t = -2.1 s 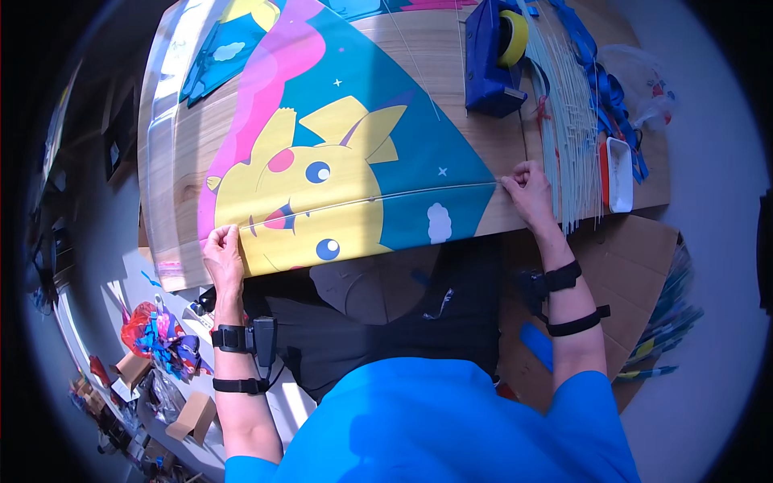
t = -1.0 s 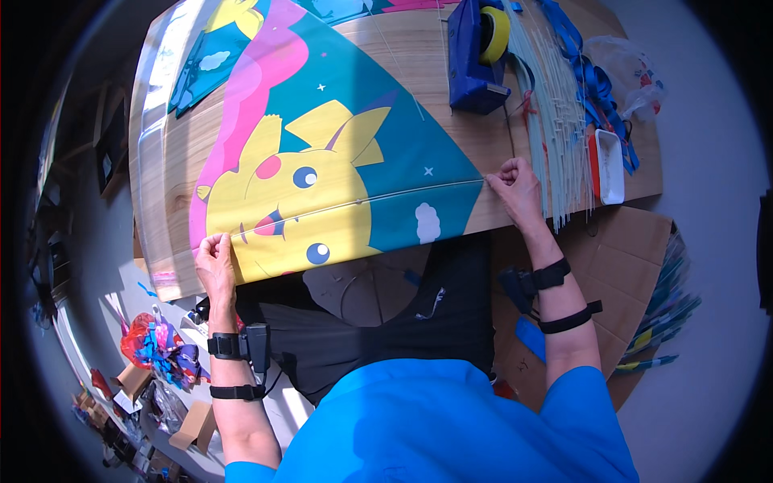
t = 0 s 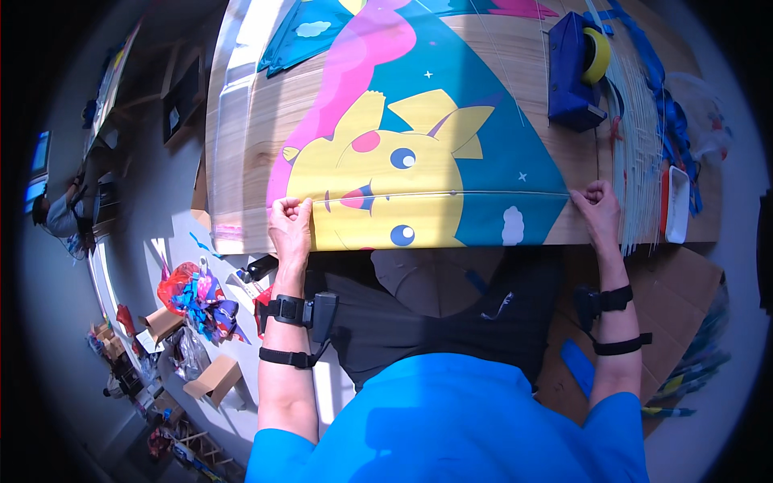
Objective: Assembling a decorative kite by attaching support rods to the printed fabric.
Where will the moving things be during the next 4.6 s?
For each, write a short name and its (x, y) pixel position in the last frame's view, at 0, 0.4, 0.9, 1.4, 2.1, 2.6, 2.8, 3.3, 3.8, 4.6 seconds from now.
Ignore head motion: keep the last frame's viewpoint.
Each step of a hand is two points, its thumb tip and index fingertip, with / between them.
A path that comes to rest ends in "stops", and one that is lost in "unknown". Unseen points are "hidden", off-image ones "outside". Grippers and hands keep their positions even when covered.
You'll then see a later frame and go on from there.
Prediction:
long thin kite rod: (441, 192) (442, 193) (443, 190) (426, 188) (426, 188) (426, 188) (426, 188) (426, 188) (426, 188) hidden
left hand: (309, 200)/(299, 202) (308, 199)/(298, 201) (301, 197)/(294, 203) (393, 243)/(377, 197) unknown
right hand: (574, 192)/(587, 190) (576, 192)/(588, 189) (585, 190)/(592, 188) (397, 230)/(407, 182) (370, 245)/(370, 194) (389, 240)/(400, 186) (434, 232)/(456, 182) (478, 226)/(512, 179) (543, 213)/(575, 185) (535, 236)/(544, 235)

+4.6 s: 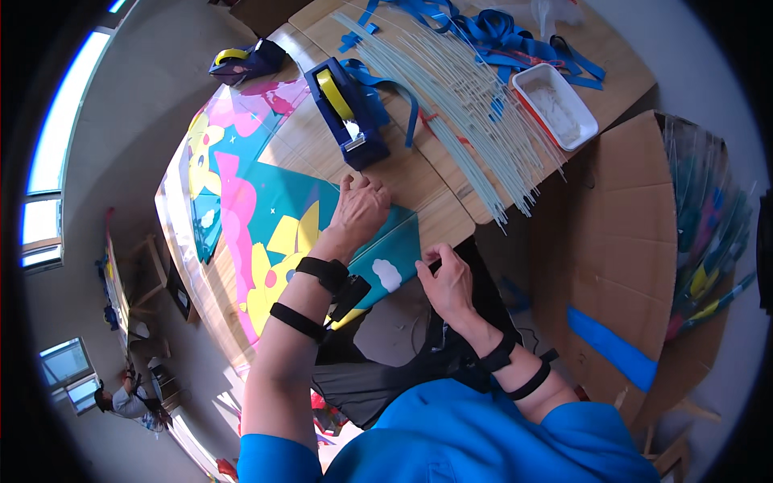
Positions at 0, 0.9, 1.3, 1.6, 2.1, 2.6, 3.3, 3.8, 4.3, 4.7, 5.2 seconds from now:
small piece of clear tape: hidden hidden hidden hidden hidden hidden hidden hidden (359, 125) (363, 138) (390, 159)
left hand: (382, 216)/(381, 207) (403, 221)/(401, 210) (404, 221)/(401, 210) (405, 221)/(400, 214) (411, 220)/(406, 210) (410, 215)/(405, 209) (396, 208)/(399, 205) (387, 202)/(386, 198) (382, 187)/(377, 183) (384, 189)/(380, 182) (373, 194)/(369, 188)
right hand: (419, 263)/(431, 254) (433, 231)/(436, 226) (424, 221)/(426, 212) (421, 221)/(426, 210) (419, 218)/(421, 216) (431, 180)/(431, 194) (397, 121)/(396, 134) (399, 187)/(404, 194) (364, 127)/(371, 128) (372, 150)/(372, 152) (391, 160)/(398, 160)

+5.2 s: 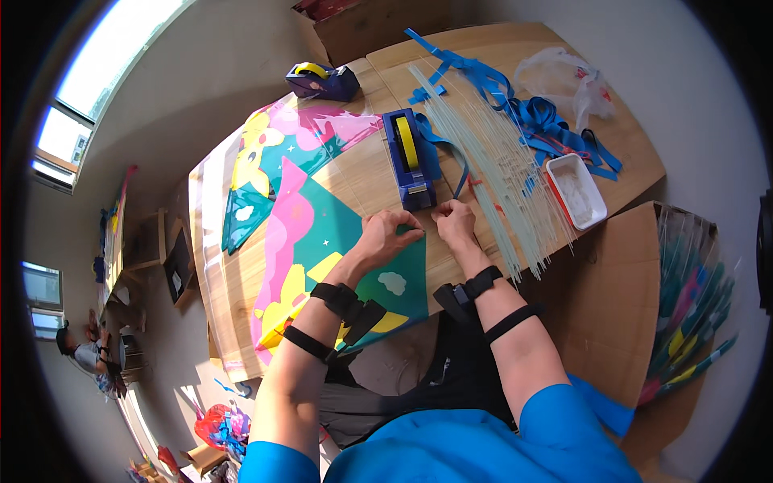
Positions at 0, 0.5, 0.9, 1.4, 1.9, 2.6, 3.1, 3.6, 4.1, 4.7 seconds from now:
small piece of clear tape: (432, 210) (426, 200) (430, 220) (438, 244) (433, 246) (442, 257) (440, 247) (433, 246) (428, 246) hidden
left hand: (421, 236)/(416, 230) (415, 246)/(412, 242) (418, 253)/(415, 249) (425, 257)/(426, 234) (424, 253)/(428, 242) (431, 254)/(427, 253) (425, 251)/(421, 250) (424, 248)/(421, 245) (423, 245)/(426, 237) (428, 252)/(424, 246)
right hand: (433, 211)/(439, 213) (427, 200)/(427, 201) (442, 231)/(443, 216) (466, 265)/(444, 244) (464, 266)/(440, 246) (473, 271)/(445, 259) (450, 240)/(444, 243) (438, 249)/(436, 249) (432, 252)/(433, 253) (433, 253)/(433, 257)

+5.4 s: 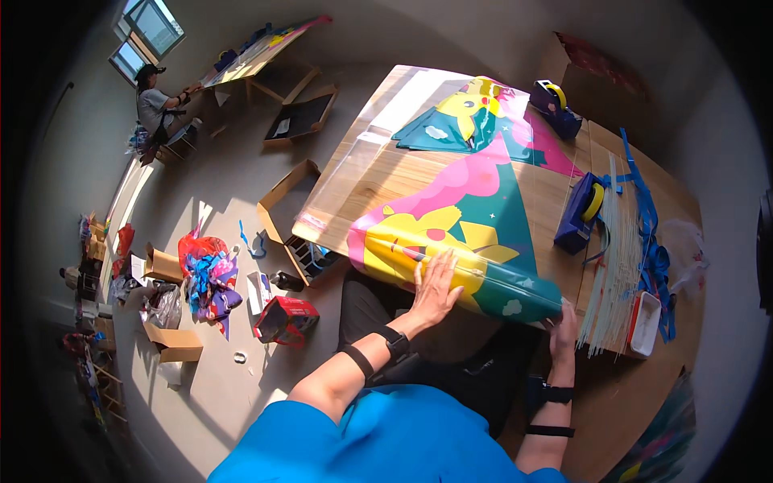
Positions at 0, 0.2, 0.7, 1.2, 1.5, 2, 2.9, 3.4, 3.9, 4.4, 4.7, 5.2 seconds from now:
Pikachu-print kite sheet: (465, 248) (464, 253) (491, 265) (515, 251) (388, 137) (497, 124) (468, 223) stops
thin rod with white connector: hidden hidden hidden hidden hidden hidden (530, 199) (530, 199) (534, 183) (538, 174) (605, 129) (517, 258)
left hand: (462, 289)/(457, 256) (396, 275)/(380, 247) (454, 325)/(449, 281) (404, 243)/(407, 230) (288, 168)/(283, 157) (315, 212)/(305, 208) (437, 185)/(441, 184) (439, 283)/(444, 247) (416, 276)/(418, 247) (408, 272)/(416, 251) (371, 238)/(364, 233) (370, 238)/(367, 249)
right hand: (567, 301)/(556, 297) (585, 309)/(562, 299) (597, 293)/(595, 285) (690, 189)/(678, 161) (574, 247)/(584, 224) (493, 237)/(562, 212) (482, 311)/(483, 294) (462, 271)/(477, 265) (542, 200)/(547, 204) (566, 192)/(567, 195) (583, 190)/(589, 190) (523, 307)/(524, 308)

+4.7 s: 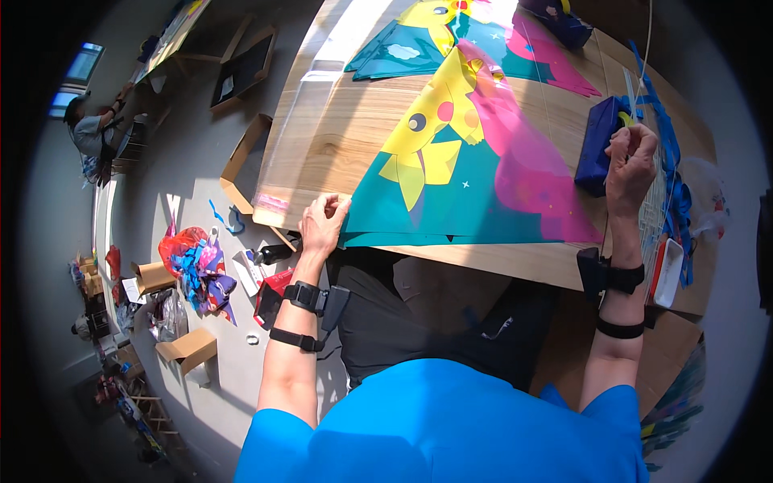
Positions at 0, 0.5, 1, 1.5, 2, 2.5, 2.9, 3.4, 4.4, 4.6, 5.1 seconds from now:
Pikachu-print kite sheet: (469, 171) (470, 168) (471, 172) (464, 177) (450, 181) (471, 194) (461, 190) (455, 183) (457, 167) (450, 175) (458, 167)
thin rod with white connector: (645, 54) (531, 210) (493, 221) (504, 237) (498, 245) (543, 267) (554, 211) (520, 210) (522, 202) (505, 235) (487, 215)
left hand: (343, 207)/(334, 200) (342, 207)/(342, 219) (332, 229)/(330, 231) (335, 232)/(349, 236) (321, 232)/(329, 232) (334, 204)/(315, 187) (437, 242)/(425, 200) (376, 218)/(382, 183) (409, 182)/(403, 146) (437, 258)/(442, 220) (451, 265)/(452, 234)
right hand: (616, 128)/(622, 128) (542, 266)/(543, 266) (509, 284)/(509, 283) (514, 303)/(513, 302) (512, 308)/(511, 307) (542, 299)/(548, 295) (547, 254)/(559, 244) (530, 236)/(547, 236) (544, 236)/(553, 226) (522, 263)/(526, 255) (525, 241)/(525, 232)

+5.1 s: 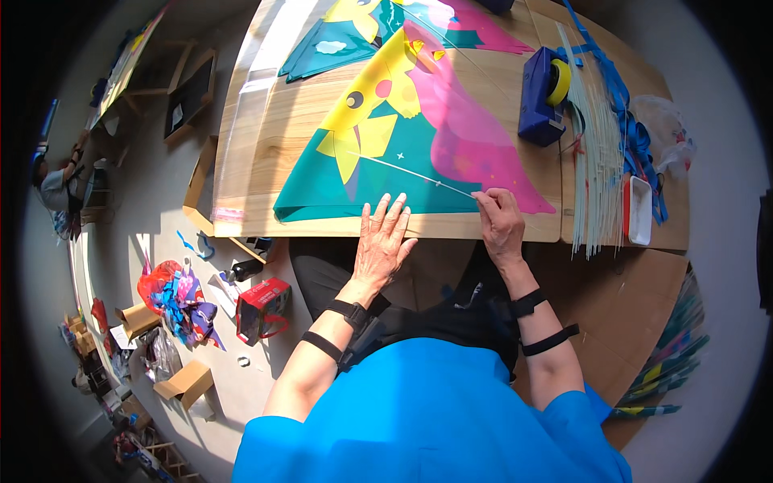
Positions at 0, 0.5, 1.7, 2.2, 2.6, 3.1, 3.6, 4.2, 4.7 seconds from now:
thin rod with white connector: (437, 184) (418, 199) (428, 201) (427, 200) (425, 197) (426, 199) (426, 198) (426, 198) (431, 200)
left hand: (413, 241)/(407, 209) (411, 204)/(411, 194) (420, 212)/(423, 193) (422, 213)/(421, 194) (422, 211)/(422, 192) (422, 210)/(422, 192) (423, 202)/(422, 193) stops
right hand: (482, 203)/(479, 194) (467, 203)/(463, 196) (454, 206)/(456, 202) (452, 204)/(454, 202) (450, 200)/(453, 198) (451, 201)/(454, 199) (451, 199)/(453, 199) (459, 199)/(457, 199) (459, 200)/(461, 198)

